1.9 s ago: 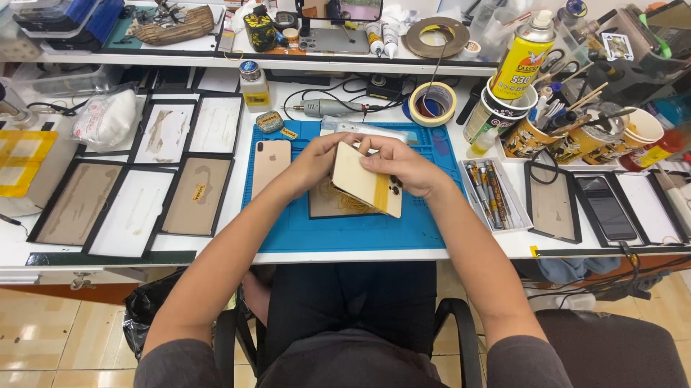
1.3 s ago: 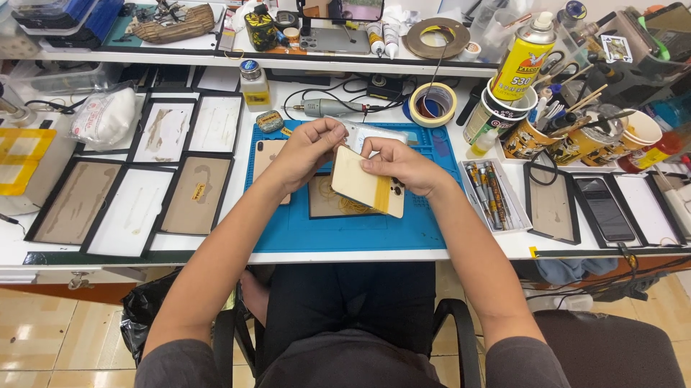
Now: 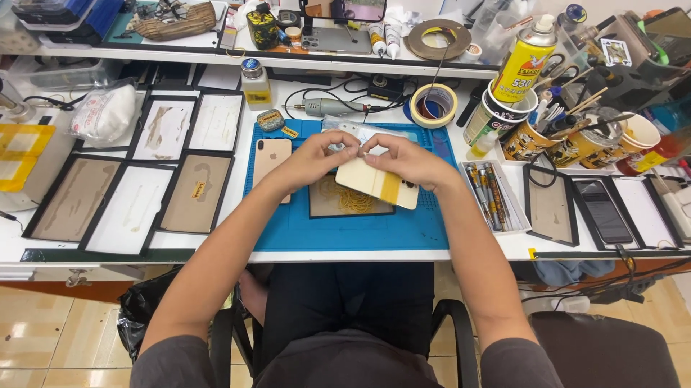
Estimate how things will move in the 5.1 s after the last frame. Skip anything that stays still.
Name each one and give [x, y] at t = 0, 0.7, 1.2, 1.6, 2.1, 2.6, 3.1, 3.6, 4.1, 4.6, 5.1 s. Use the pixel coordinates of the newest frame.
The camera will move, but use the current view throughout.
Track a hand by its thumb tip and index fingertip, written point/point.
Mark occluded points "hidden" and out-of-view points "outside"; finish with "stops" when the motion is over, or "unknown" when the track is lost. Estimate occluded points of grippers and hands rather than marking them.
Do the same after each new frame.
cream-gold smartphone wrapped with rubber bands: [377, 182] [366, 139] [375, 120] stops
yellow rubber band: [357, 165] [359, 126] [373, 104] [374, 108] [375, 112] [376, 113] [376, 115] [375, 118] [375, 120] [376, 124] hidden
left hand: [357, 149]/[363, 152] [367, 154]/[355, 113] [374, 178]/[370, 115] [371, 171]/[362, 116] [374, 168]/[357, 125] [375, 166]/[353, 130] [374, 164]/[348, 132] [374, 166]/[345, 138] [373, 165]/[344, 140] [374, 167]/[344, 142] [373, 169]/[348, 146]
right hand: [364, 157]/[360, 157] [377, 127]/[380, 111] [391, 116]/[401, 96] [392, 116]/[402, 99] [392, 115]/[405, 105] [393, 115]/[407, 107] [399, 114]/[409, 110] [403, 113]/[410, 112] stops

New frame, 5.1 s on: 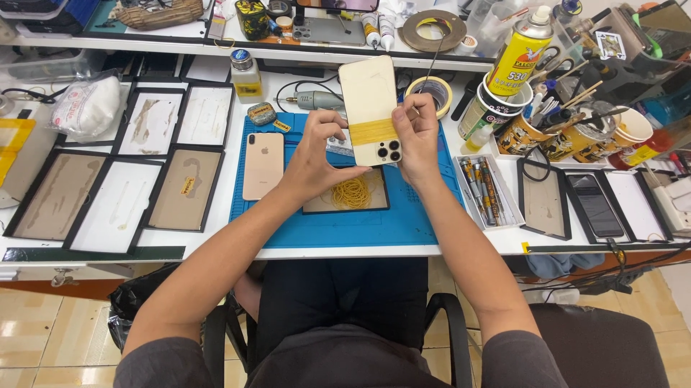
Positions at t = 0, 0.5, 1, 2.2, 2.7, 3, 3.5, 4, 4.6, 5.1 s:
cream-gold smartphone wrapped with rubber bands: [371, 111] [375, 109] [384, 111] [378, 141] [362, 171] [360, 170] [375, 137] [374, 191] [369, 155] [374, 121]
yellow rubber band: hidden hidden hidden [355, 159] [348, 131] [343, 131] [369, 122] [354, 162] [361, 144] [370, 106]
left hand: [368, 164]/[341, 140] [369, 162]/[343, 140] [368, 158]/[350, 136] [352, 152]/[355, 145] [348, 132]/[349, 124] [335, 117]/[338, 121] [357, 135]/[352, 145] [355, 129]/[346, 162] [349, 133]/[355, 116] [364, 143]/[346, 95]
right hand: [400, 105]/[405, 111] [403, 105]/[409, 110] [404, 102]/[392, 101] [380, 114]/[369, 102] [354, 146]/[347, 141] [353, 147]/[355, 150] [384, 115]/[381, 119] [354, 170]/[357, 173] [369, 128]/[364, 126] [387, 107]/[392, 91]

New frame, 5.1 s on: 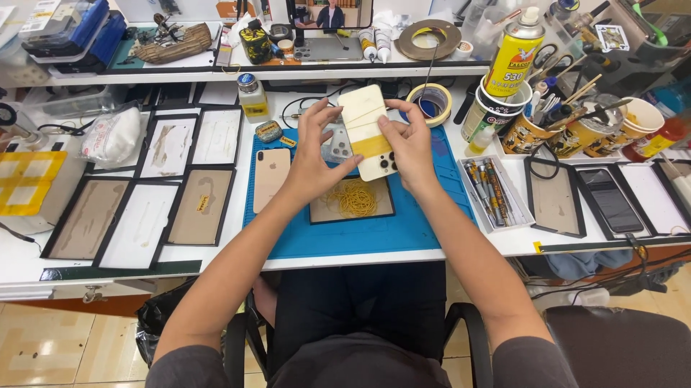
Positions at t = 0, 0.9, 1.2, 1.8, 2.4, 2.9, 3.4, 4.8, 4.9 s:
cream-gold smartphone wrapped with rubber bands: [369, 133] [368, 124] [368, 123] [368, 123] [368, 122] [367, 122] [365, 120] [367, 118] [371, 117]
left hand: [361, 154]/[340, 110] [373, 172]/[338, 124] [371, 171]/[338, 127] [370, 171]/[338, 135] [370, 172]/[338, 139] [371, 172]/[338, 142] [368, 169]/[334, 142] [367, 168]/[336, 142] [368, 167]/[341, 139]
right hand: [382, 118]/[386, 103] [384, 119]/[396, 103] [383, 119]/[397, 105] [384, 119]/[397, 110] [384, 118]/[397, 111] [386, 117]/[398, 113] [389, 116]/[398, 113] [388, 119]/[398, 113] [386, 115]/[392, 105]

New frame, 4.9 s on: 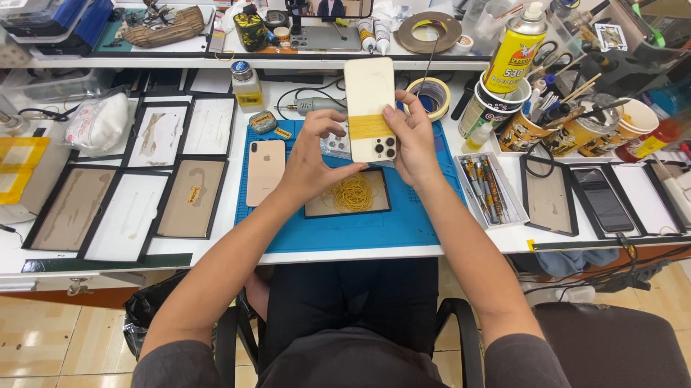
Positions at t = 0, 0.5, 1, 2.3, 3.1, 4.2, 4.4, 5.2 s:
cream-gold smartphone wrapped with rubber bands: [371, 110] [397, 112] [388, 115] [358, 173] [375, 138] [368, 163] [363, 155] [363, 120]
yellow rubber band: hidden hidden [360, 179] [342, 132] [362, 129] [361, 156] [356, 148] [361, 107]
left hand: [366, 161]/[340, 131] [362, 197]/[362, 190] [362, 178]/[363, 176] [330, 126]/[336, 128] [348, 141]/[344, 145] [351, 148]/[357, 139] [350, 143]/[355, 130] [364, 177]/[348, 107]
right hand: [386, 108]/[392, 98] [413, 101]/[408, 102] [406, 102]/[399, 103] [353, 152]/[350, 149] [381, 121]/[381, 124] [365, 136]/[363, 135] [364, 127]/[363, 126] [378, 112]/[388, 100]

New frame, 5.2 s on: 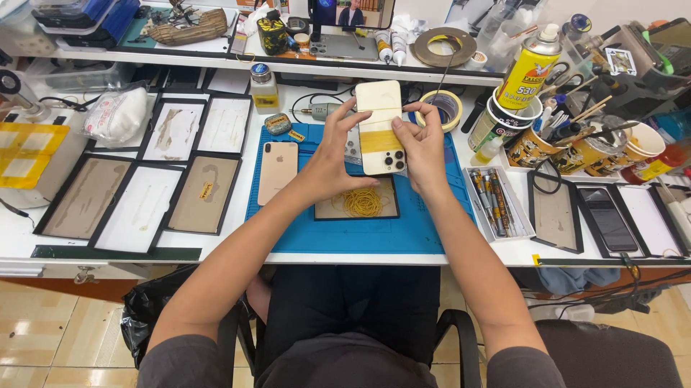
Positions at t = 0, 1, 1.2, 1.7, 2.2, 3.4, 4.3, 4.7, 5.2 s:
left hand: [379, 182]/[370, 113] [377, 168]/[356, 131] [375, 166]/[354, 134] [382, 166]/[357, 131] [380, 169]/[357, 134] [383, 170]/[359, 139] [378, 170]/[356, 147] [380, 171]/[356, 145] [375, 168]/[371, 147]
right hand: [396, 120]/[406, 109] [395, 124]/[412, 110] [397, 122]/[413, 111] [398, 123]/[412, 106] [398, 121]/[411, 110] [396, 123]/[411, 118] [398, 121]/[411, 119] [397, 121]/[410, 119] [398, 118]/[389, 112]

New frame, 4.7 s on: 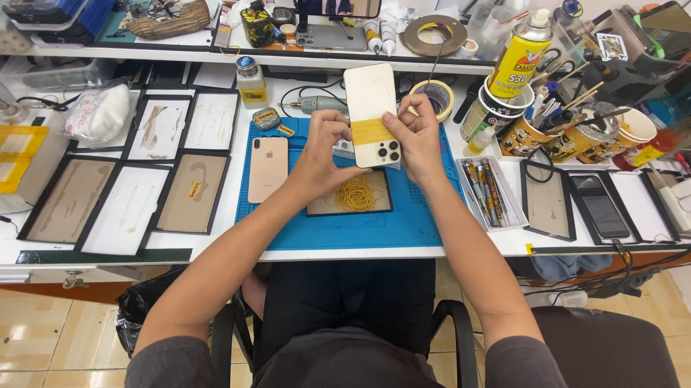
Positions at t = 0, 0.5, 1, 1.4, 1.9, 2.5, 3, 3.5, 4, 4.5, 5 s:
cream-gold smartphone wrapped with rubber bands: [373, 115] [380, 116] [393, 143] [401, 141] [390, 128] [365, 182] [368, 171] [379, 153] [391, 139] [376, 186] [371, 168]
yellow rubber band: hidden hidden hidden hidden [361, 183] [350, 141] [348, 127] [360, 131] [370, 139] [355, 157] [364, 160]
left hand: [371, 164]/[346, 139] [366, 162]/[360, 141] [365, 211]/[362, 186] [363, 193]/[364, 187] [360, 175]/[365, 171] [351, 141]/[355, 135] [335, 121]/[338, 126] [338, 123]/[336, 134] [356, 146]/[355, 162] [355, 139]/[339, 163] [353, 147]/[362, 138]
right hand: [387, 112]/[401, 110] [388, 109]/[379, 104] [401, 131]/[394, 137] [417, 125]/[409, 125] [401, 108]/[395, 106] [359, 161]/[347, 146] [364, 151]/[363, 149] [379, 133]/[379, 135] [398, 121]/[392, 125] [363, 157]/[370, 163] [369, 139]/[370, 144]

